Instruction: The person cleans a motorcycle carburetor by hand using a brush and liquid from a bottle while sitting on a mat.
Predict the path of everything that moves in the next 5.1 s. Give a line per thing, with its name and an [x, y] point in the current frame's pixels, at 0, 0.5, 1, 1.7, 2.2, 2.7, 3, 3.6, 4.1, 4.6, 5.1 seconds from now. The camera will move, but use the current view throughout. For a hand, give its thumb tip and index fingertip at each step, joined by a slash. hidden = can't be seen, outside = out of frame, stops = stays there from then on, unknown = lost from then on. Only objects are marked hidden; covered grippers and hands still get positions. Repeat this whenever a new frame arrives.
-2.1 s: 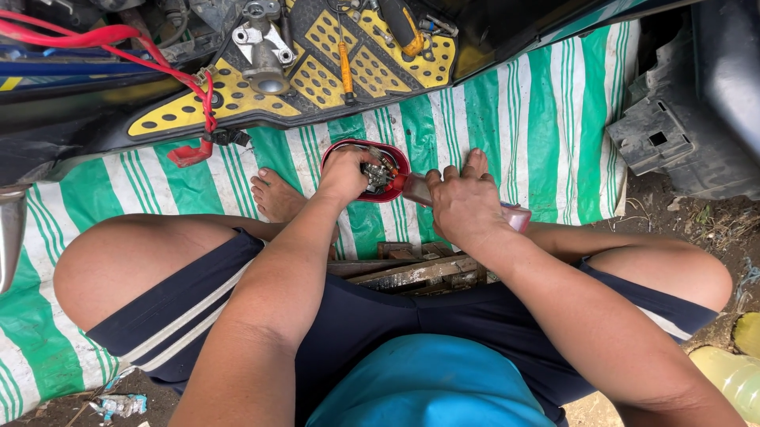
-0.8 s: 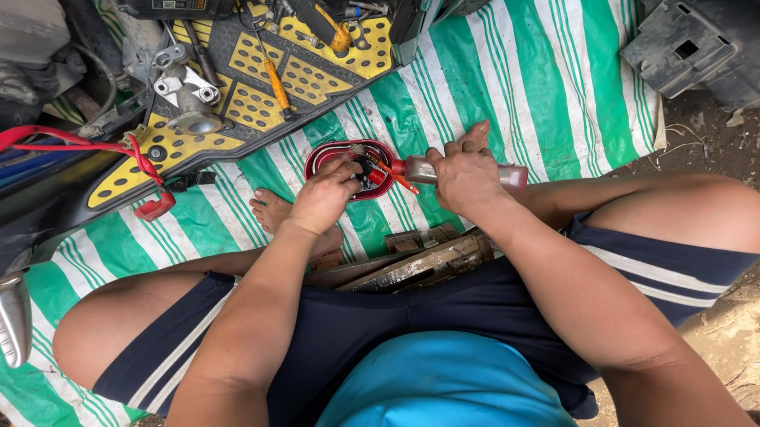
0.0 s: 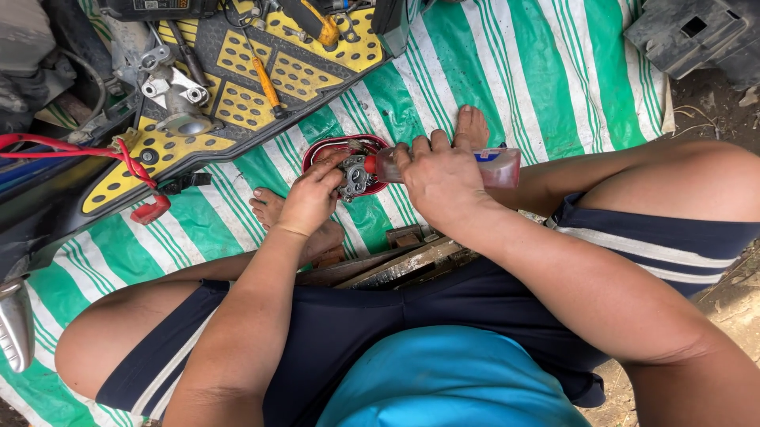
metal carburetor: [354, 176] [340, 168] [341, 177] [346, 161] [354, 150] [356, 151] [337, 152] [333, 159] [336, 169] stops
plastic bottle with red cap: [445, 167] [444, 177] [448, 181] [458, 154] [482, 78] [474, 75] [454, 82] [463, 85] [467, 96] [458, 99] [436, 101]
left hand: [335, 190]/[338, 185] [327, 185]/[327, 173] [331, 186]/[335, 172] [334, 178]/[334, 174] [338, 173]/[332, 173] [333, 173]/[330, 176] [320, 174]/[322, 172] [323, 188]/[321, 180] stops
right hand: [414, 168]/[402, 149] [420, 185]/[407, 162] [425, 186]/[410, 168] [447, 178]/[435, 148] [482, 93]/[502, 73] [472, 89]/[501, 58] [470, 78]/[504, 67] [459, 102]/[469, 69] [469, 93]/[489, 65] [457, 111]/[466, 66] [429, 88]/[448, 78]

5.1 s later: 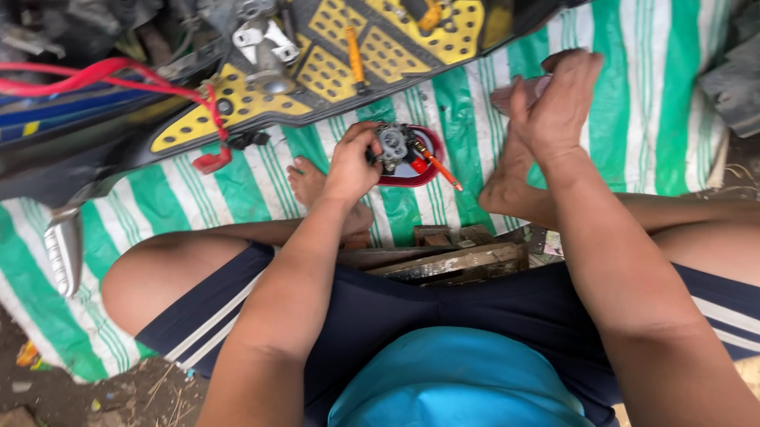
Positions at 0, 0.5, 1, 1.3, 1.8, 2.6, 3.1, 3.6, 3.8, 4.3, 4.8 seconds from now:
metal carburetor: [393, 145] [388, 144] [385, 148] [388, 150] [392, 150] [388, 149] [390, 151] [391, 148] [384, 148] [376, 142] [376, 126]
thin orange paintbrush: [438, 167] [439, 161] [442, 147] [453, 177] [430, 179] [425, 176] [434, 167] [423, 178] [440, 162] [405, 184] [418, 161]
left hand: [373, 164]/[376, 154] [383, 168]/[375, 142] [379, 175]/[377, 131] [378, 174]/[381, 130] [378, 173]/[386, 129] [377, 175]/[383, 130] [376, 174]/[385, 129] [384, 176]/[384, 130] [384, 174]/[375, 135] [362, 136]/[368, 139] [363, 121]/[367, 132]
right hand: [522, 79]/[547, 72] [442, 167]/[447, 151] [430, 151]/[427, 143] [450, 183]/[442, 171] [415, 182]/[409, 177] [415, 179]/[407, 177] [427, 169]/[418, 168] [414, 183]/[401, 181] [439, 168]/[427, 164] [420, 203]/[406, 193] [436, 194]/[426, 184]

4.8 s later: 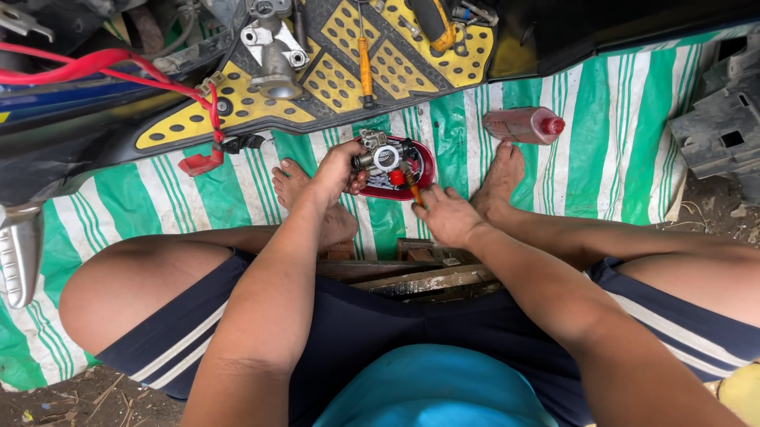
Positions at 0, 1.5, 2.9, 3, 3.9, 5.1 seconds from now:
red-handled brush with black bristles: [397, 176] [419, 180] [415, 156] [405, 162] [402, 150] [409, 151]
left hand: [368, 149]/[370, 159] [371, 182]/[369, 163] [378, 169]/[377, 168] stops
right hand: [431, 223]/[421, 212] [423, 198]/[431, 185] [411, 153]/[412, 152] [399, 164]/[401, 160] [397, 149]/[403, 148] [404, 151]/[410, 150]

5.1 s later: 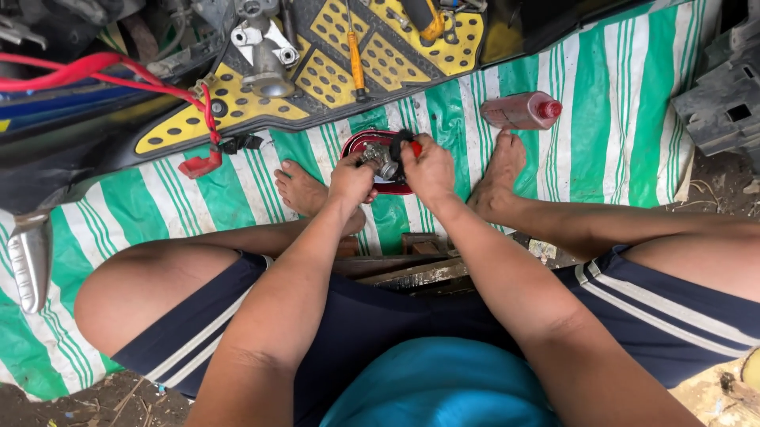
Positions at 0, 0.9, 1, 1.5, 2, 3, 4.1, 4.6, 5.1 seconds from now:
metal carburetor: [379, 160] [377, 149] [377, 150] [374, 142] [375, 146] [380, 148] [381, 139] [375, 145] [371, 142]
red-handled brush with black bristles: [407, 145] [394, 154] [392, 151] [390, 152] [389, 151] [392, 149] [417, 157] [397, 161] [398, 157]
left hand: [378, 165]/[379, 164] [373, 151]/[383, 158] [375, 150]/[385, 155] [370, 145]/[378, 147] [373, 148]/[381, 152] [378, 148]/[383, 149] [388, 164]/[360, 137] [384, 167]/[372, 120] [379, 161]/[364, 123]
right hand: [402, 144]/[408, 143] [386, 167]/[395, 157] [393, 153]/[395, 153] [391, 141]/[390, 146] [388, 157]/[394, 157] [384, 158]/[394, 161] [423, 152]/[425, 155] [402, 149]/[402, 163] [403, 149]/[401, 164]

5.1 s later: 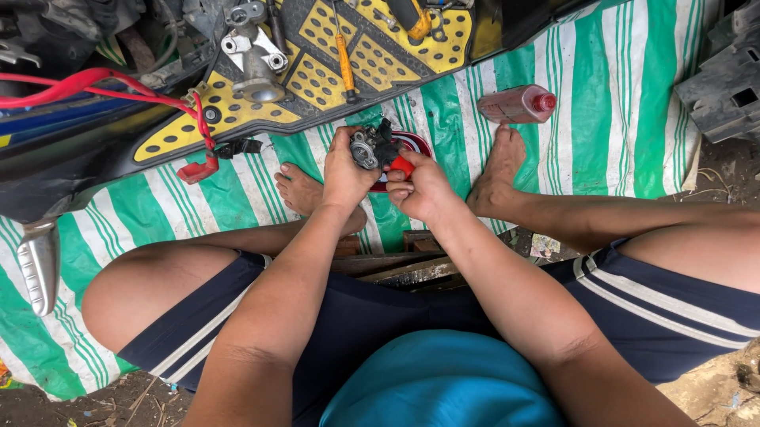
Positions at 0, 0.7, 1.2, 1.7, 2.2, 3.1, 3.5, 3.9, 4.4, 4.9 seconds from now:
metal carburetor: [368, 146] [373, 142] [376, 145] [377, 146] [380, 146] [379, 145] [376, 144] [389, 148] stops
red-handled brush with black bristles: [395, 159] [395, 160] [403, 157] [402, 155] [405, 159] [406, 158] [437, 148] [412, 156] [411, 156] [422, 158]
left hand: [377, 164]/[361, 127] [388, 164]/[362, 131] [395, 167]/[367, 135] [395, 168]/[371, 130] [396, 169]/[374, 131] [398, 168]/[378, 134] [405, 171]/[373, 138] [408, 174]/[398, 118] [406, 179]/[389, 138] [401, 174]/[383, 135]
right hand: [400, 151]/[398, 166] [390, 155]/[394, 162] [409, 147]/[398, 167] [411, 150]/[402, 165] [412, 152]/[399, 167] [414, 147]/[402, 168] [448, 141]/[444, 143] [413, 175]/[422, 168] [411, 168]/[421, 153] [427, 157]/[435, 157]

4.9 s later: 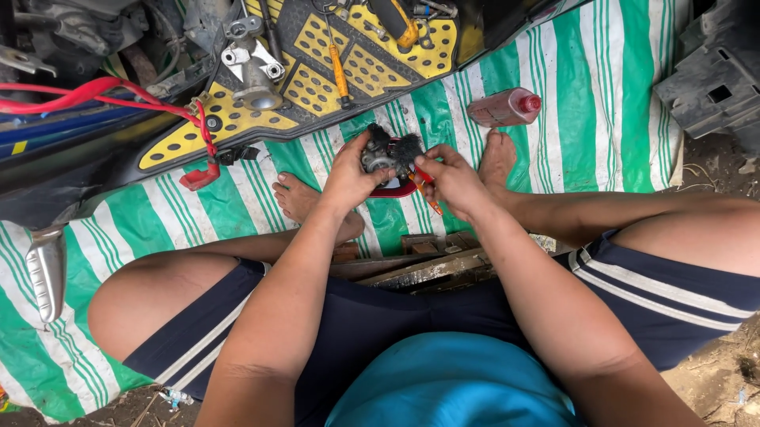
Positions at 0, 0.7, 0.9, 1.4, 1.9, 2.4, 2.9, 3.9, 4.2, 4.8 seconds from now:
metal carburetor: [379, 152] [378, 143] [378, 144] [383, 154] [385, 154] [386, 156] [387, 154] [394, 156] [394, 153] [381, 146]
red-handled brush with black bristles: [412, 159] [405, 155] [401, 156] [431, 149] [416, 150] [429, 152] [414, 150] [400, 164] [401, 164] [394, 158]
left hand: [392, 176]/[373, 140] [383, 167]/[378, 143] [383, 168]/[378, 141] [396, 174]/[380, 153] [403, 177]/[386, 144] [399, 182]/[384, 132] [403, 179]/[384, 129] [401, 180]/[393, 129] [399, 180]/[382, 126] [399, 177]/[365, 125]
right hand: [417, 158]/[424, 158] [412, 141]/[411, 159] [398, 170]/[411, 158] [426, 154]/[431, 143] [406, 158]/[414, 148] [428, 154]/[433, 149] [412, 152]/[421, 152] [405, 178]/[414, 164] [402, 151]/[400, 165] [402, 143]/[397, 165]

